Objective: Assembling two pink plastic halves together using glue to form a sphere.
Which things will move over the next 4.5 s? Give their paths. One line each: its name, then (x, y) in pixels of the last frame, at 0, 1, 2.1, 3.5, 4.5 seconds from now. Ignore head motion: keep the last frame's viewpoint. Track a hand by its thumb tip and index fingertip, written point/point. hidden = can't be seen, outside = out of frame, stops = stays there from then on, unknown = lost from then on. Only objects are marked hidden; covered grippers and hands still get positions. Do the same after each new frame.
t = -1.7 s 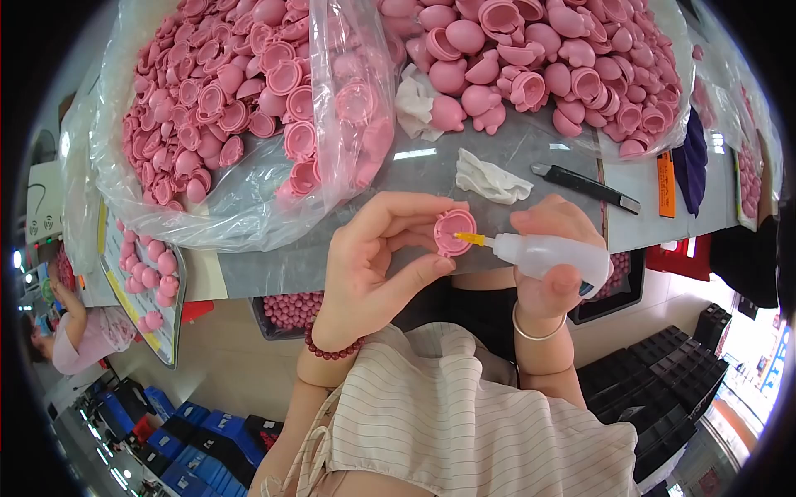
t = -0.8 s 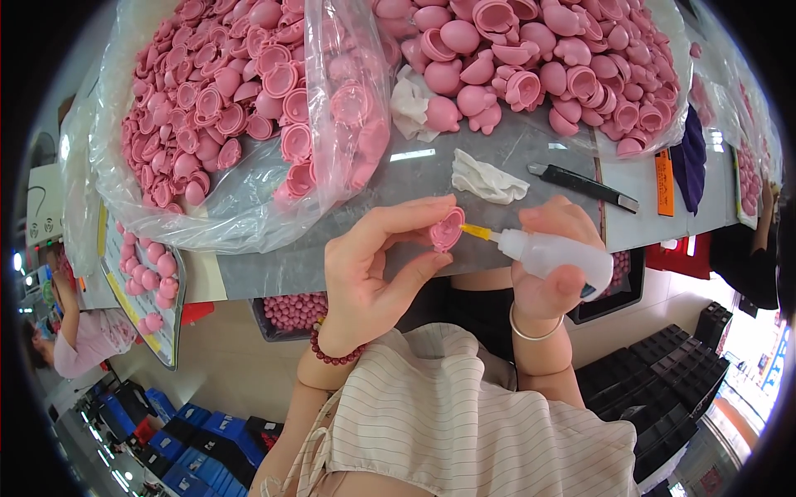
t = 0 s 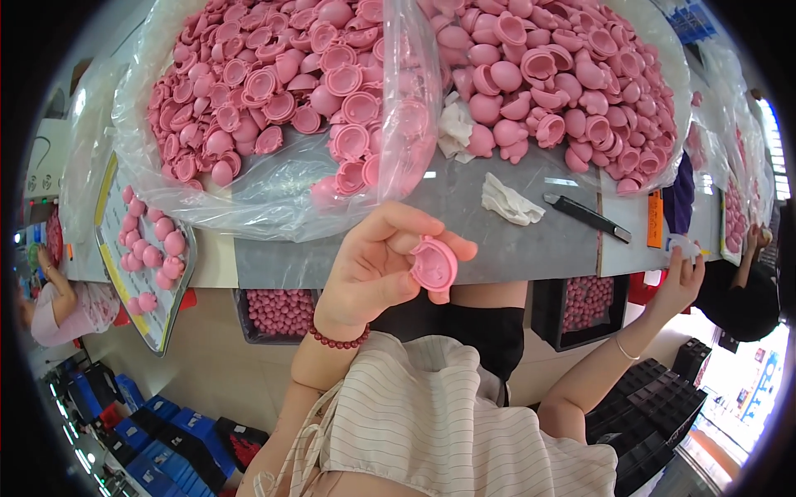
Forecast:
pink rimmed plastic half shell: (433, 265) (457, 263) (486, 267) (469, 274) (427, 258)
pink domed plastic half shell: hidden (570, 237) (510, 278) (472, 286) (427, 266)
left hand: (412, 289)/(428, 223) (440, 302)/(447, 233) (477, 297)/(485, 244) (479, 315)/(470, 263) (438, 304)/(440, 236)
right hand: (680, 249)/(694, 248) (561, 245)/(574, 222) (506, 295)/(520, 257) (553, 241)/(550, 230) (538, 233)/(530, 224)

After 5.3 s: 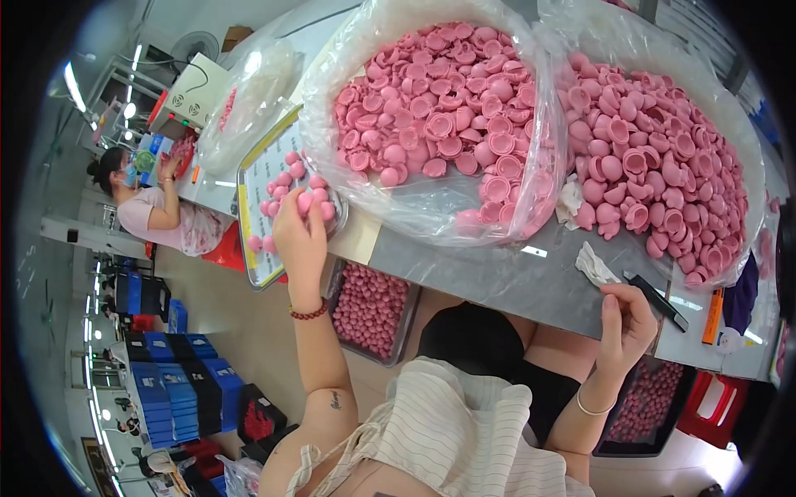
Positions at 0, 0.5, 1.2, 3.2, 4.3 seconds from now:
white glue bottle with yellow nozzle: (730, 340) (730, 340) (730, 340) (644, 321) (692, 349)
pink rimmed plastic half shell: hidden (387, 176) (578, 282) (584, 295) (574, 298)
left hand: (319, 205)/(308, 190) (396, 183)/(380, 171) (565, 294)/(569, 279) (574, 318)/(586, 273) (558, 318)/(574, 275)
right hand: (612, 295)/(608, 290) (608, 293)/(604, 290) (702, 380)/(710, 376) (662, 330)/(634, 286) (705, 365)/(714, 333)

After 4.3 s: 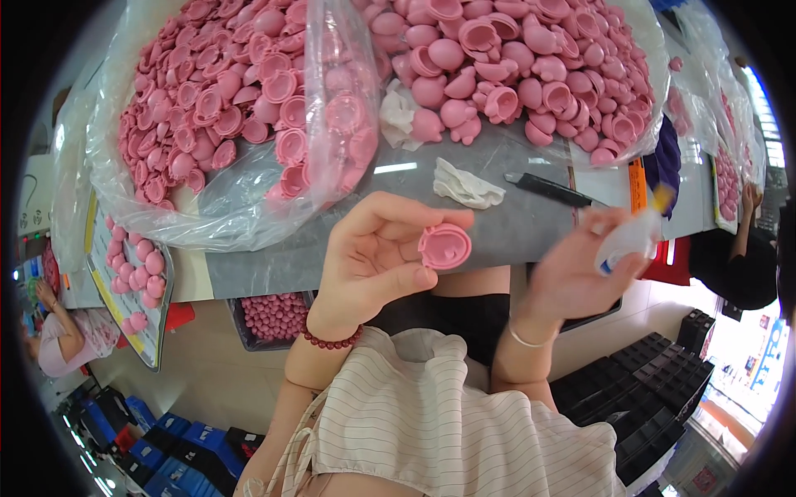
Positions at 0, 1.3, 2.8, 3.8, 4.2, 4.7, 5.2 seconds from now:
white glue bottle with yellow nozzle: (629, 240) (662, 204) stops
pink rimmed plastic half shell: (444, 247) (440, 247) (418, 236) (458, 250) (459, 250) (454, 237) (456, 264)
pink domed plastic half shell: hidden (560, 189) (451, 244) (476, 250) (477, 249) (456, 249) (459, 275)
left hand: (433, 282)/(432, 217) (430, 282)/(426, 215) (426, 265)/(412, 217) (459, 278)/(461, 221) (458, 277)/(462, 221) (462, 282)/(457, 216) (463, 298)/(460, 249)
right hand: (655, 260)/(652, 216) (549, 205)/(558, 191) (452, 274)/(454, 237) (469, 274)/(483, 225) (465, 278)/(484, 224) (463, 262)/(465, 245) (504, 289)/(509, 229)

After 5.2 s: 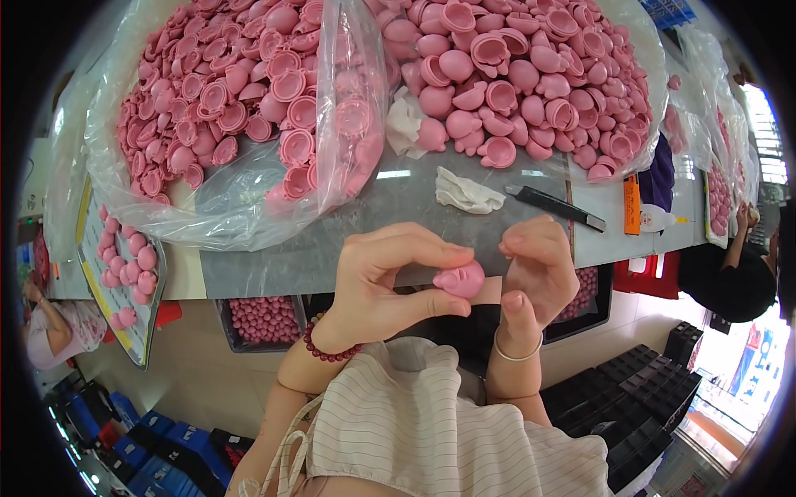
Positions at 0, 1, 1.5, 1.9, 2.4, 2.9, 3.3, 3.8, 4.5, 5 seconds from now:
pink rimmed plastic half shell: (459, 272) (421, 242) (331, 221) hidden hidden hidden hidden hidden hidden hidden
pink domed plastic half shell: (461, 283) (421, 249) (335, 219) hidden hidden hidden hidden hidden hidden hidden
left hand: (464, 306)/(463, 258) (413, 292)/(433, 212) (305, 241)/(334, 188) (120, 287)/(107, 269) (125, 245)/(124, 218) (132, 227)/(113, 218) (152, 175)/(113, 158) (230, 153)/(226, 116) (430, 249)/(417, 232) (378, 238)/(378, 171)
right hand: (506, 298)/(511, 241) (511, 300)/(497, 244) (485, 239)/(494, 253) (467, 238)/(483, 254) (459, 234)/(477, 250) (461, 231)/(481, 248) (462, 231)/(482, 250) (465, 234)/(481, 250) (452, 265)/(457, 232) (468, 276)/(478, 255)

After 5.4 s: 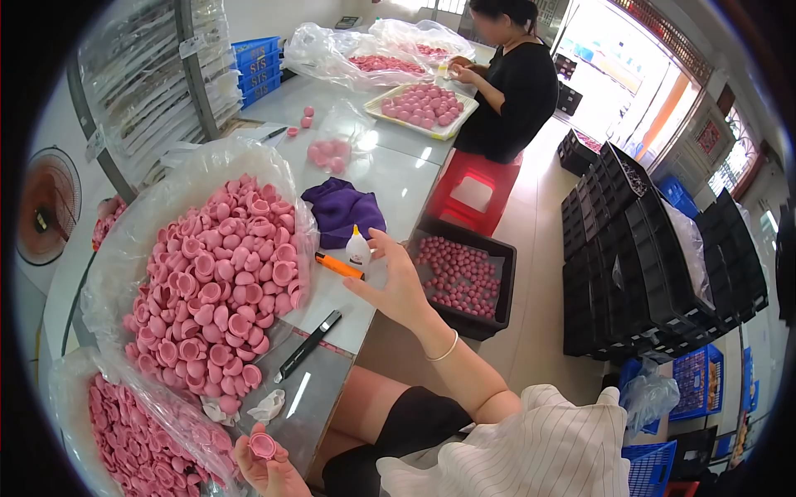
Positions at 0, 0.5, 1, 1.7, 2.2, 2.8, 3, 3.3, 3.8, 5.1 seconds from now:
white glue bottle with yellow nozzle: (358, 250) (309, 333) (300, 395) (308, 391) (307, 392) (310, 386) (313, 384) (353, 318) (382, 222) (361, 245)
pink rimmed plastic half shell: (262, 445) (271, 448) (278, 430) (281, 429) (280, 428) (283, 427) (282, 428) (269, 448) (260, 452) (271, 439)
left hand: (268, 462)/(236, 434) (284, 457)/(252, 439) (290, 442)/(263, 421) (295, 441)/(266, 421) (295, 440)/(266, 421) (298, 437)/(268, 419) (297, 438)/(266, 420) (276, 465)/(250, 436) (266, 473)/(244, 439) (283, 454)/(259, 427)
right hand: (354, 280)/(376, 232) (319, 341)/(301, 314) (316, 387)/(288, 382) (311, 388)/(293, 384) (308, 391)/(288, 383) (307, 386)/(284, 376) (313, 381)/(286, 371) (346, 328)/(333, 299) (371, 235)/(385, 205) (318, 401)/(295, 390)

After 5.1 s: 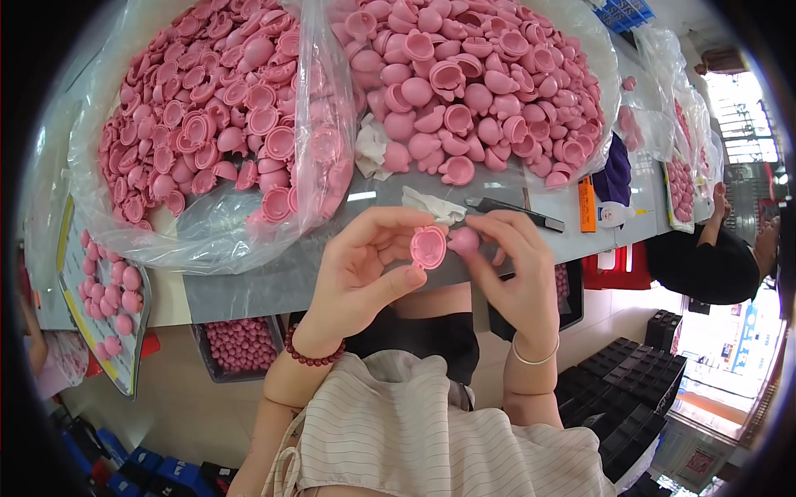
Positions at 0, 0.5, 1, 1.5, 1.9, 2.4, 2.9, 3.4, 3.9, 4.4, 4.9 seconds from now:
pink rimmed plastic half shell: (428, 246) (439, 260) (441, 257) (436, 261) (433, 269) (404, 280) (390, 277) (399, 288) (398, 284) (424, 277) (426, 273)
pink domed plastic half shell: (464, 241) (455, 261) (451, 259) (439, 269) (435, 279) (406, 284) (392, 277) (401, 288) (401, 284) (425, 278) (426, 273)
crumpled white tissue: (432, 205) (432, 205) (432, 205) (432, 205) (432, 205) (432, 205) (432, 205) (432, 205) (432, 205) (423, 199) (493, 249)
left hand: (427, 276)/(421, 218) (436, 284)/(443, 236) (440, 287)/(446, 234) (437, 290)/(440, 239) (436, 305)/(436, 255) (410, 320)/(394, 253) (388, 310)/(386, 241) (404, 316)/(393, 269) (401, 311)/(396, 251) (445, 311)/(414, 234) (440, 301)/(428, 243)
right hand: (472, 258)/(474, 227) (446, 286)/(462, 238) (443, 275)/(461, 240) (458, 278)/(468, 260) (492, 259)/(486, 232) (487, 240)/(459, 265) (488, 232)/(466, 259) (462, 240)/(466, 256) unknown

